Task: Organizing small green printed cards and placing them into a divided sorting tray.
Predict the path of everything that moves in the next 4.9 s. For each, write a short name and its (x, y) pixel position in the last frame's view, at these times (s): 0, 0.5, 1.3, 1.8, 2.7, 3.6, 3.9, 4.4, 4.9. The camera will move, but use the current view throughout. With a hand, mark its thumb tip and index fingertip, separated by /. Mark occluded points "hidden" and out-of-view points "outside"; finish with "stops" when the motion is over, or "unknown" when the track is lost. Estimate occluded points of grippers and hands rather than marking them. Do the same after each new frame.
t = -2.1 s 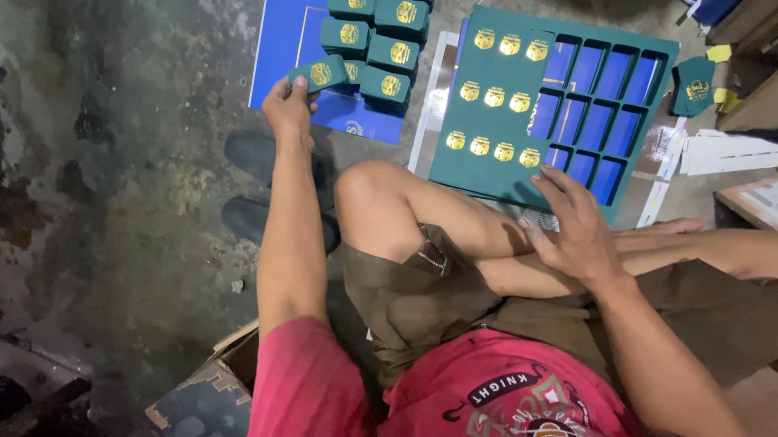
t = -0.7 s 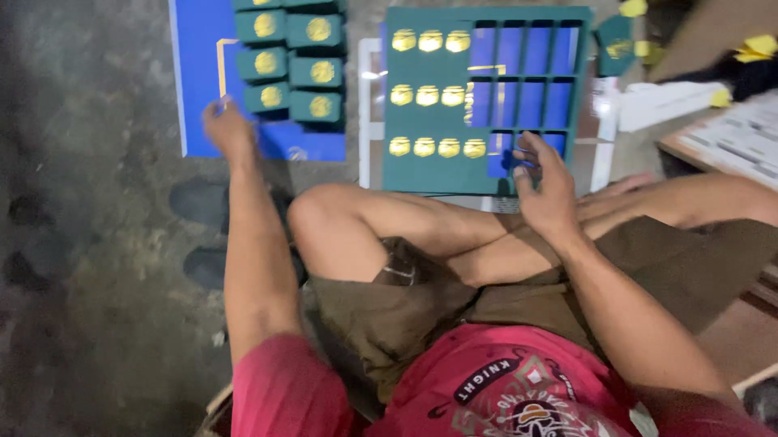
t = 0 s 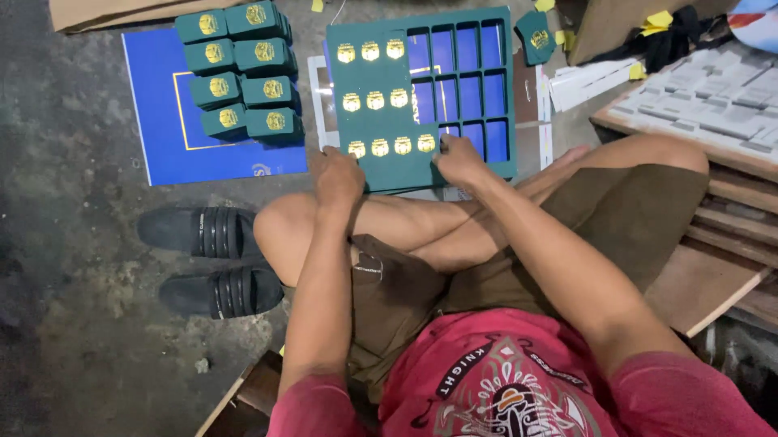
green die-cut sheet stack with tray-like grid: (422, 101) (422, 101) (422, 101) (426, 102) (425, 97) (427, 102) (428, 96) (433, 89) (424, 93)
left hand: (353, 155)/(325, 147) (358, 162)/(348, 166) (425, 177)/(395, 112) (430, 179)/(394, 112) (425, 182)/(391, 111) (430, 143)/(416, 153) (426, 141)/(409, 149) (430, 131)/(423, 140) (430, 135)/(418, 141)
right hand: (430, 157)/(435, 150) (433, 154)/(441, 134) (439, 143)/(452, 140) (434, 128)/(440, 142) (426, 123)/(432, 130) (432, 121)/(437, 135) (434, 118)/(435, 137) (439, 117)/(437, 143) (436, 125)/(432, 140)

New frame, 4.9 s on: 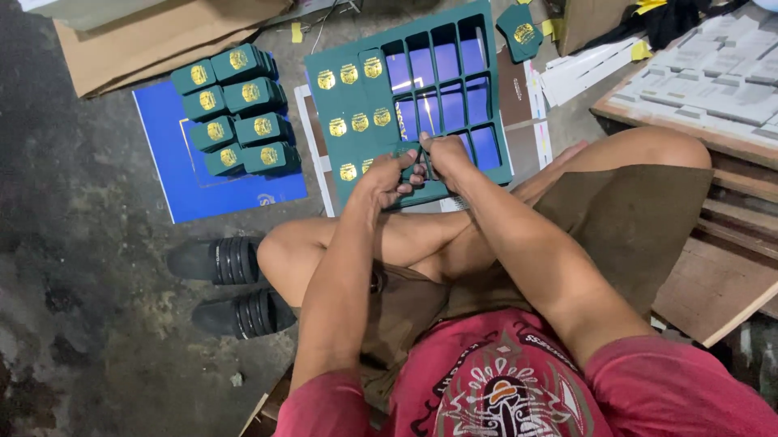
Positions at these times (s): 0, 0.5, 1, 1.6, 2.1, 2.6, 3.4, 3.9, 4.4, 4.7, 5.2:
stack of green cards with gold emblem: (408, 160) (403, 162) (402, 161) (398, 160) (411, 155) (413, 178) (426, 200) (458, 193) (436, 217) (444, 231) (454, 249)
green die-cut sheet stack with tray-like grid: (407, 107) (408, 108) (410, 107) (409, 105) (414, 98) (410, 106) (420, 135) stops
left hand: (416, 149)/(408, 154) (412, 161)/(396, 152) (411, 163)/(409, 155) (409, 165)/(409, 164) (426, 155)/(423, 170) (428, 183)/(418, 188) (443, 214)/(432, 197) (402, 175)/(410, 173) (416, 185)/(423, 185) (427, 195)/(435, 205) (442, 218)/(435, 247)
right hand: (426, 136)/(425, 150) (423, 140)/(420, 152) (423, 142)/(420, 156) (423, 142)/(419, 158) (422, 132)/(421, 158) (427, 137)/(418, 157) (431, 194)/(425, 176) (469, 190)/(465, 154) (472, 222)/(456, 200) (465, 238)/(459, 226) (489, 237)/(481, 239)

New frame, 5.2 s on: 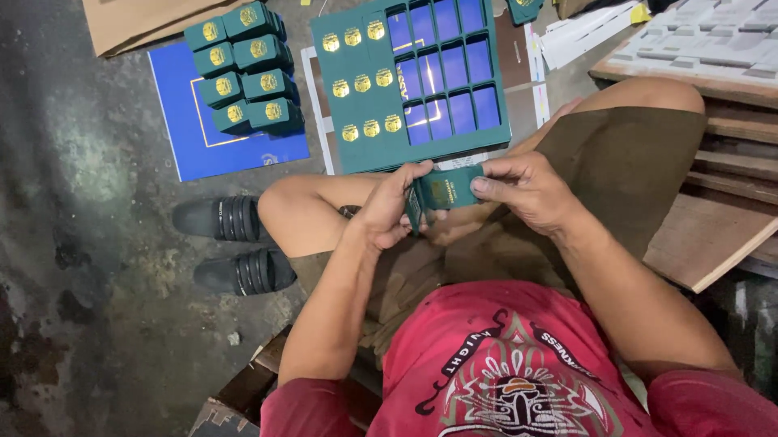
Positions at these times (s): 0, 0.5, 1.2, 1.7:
left hand: (430, 158)/(422, 189) (431, 164)/(435, 189) (417, 150)/(435, 161) (439, 191)/(434, 166)
right hand: (479, 183)/(471, 185) (489, 190)/(480, 192) (477, 187)/(469, 187) (476, 184)/(459, 169)

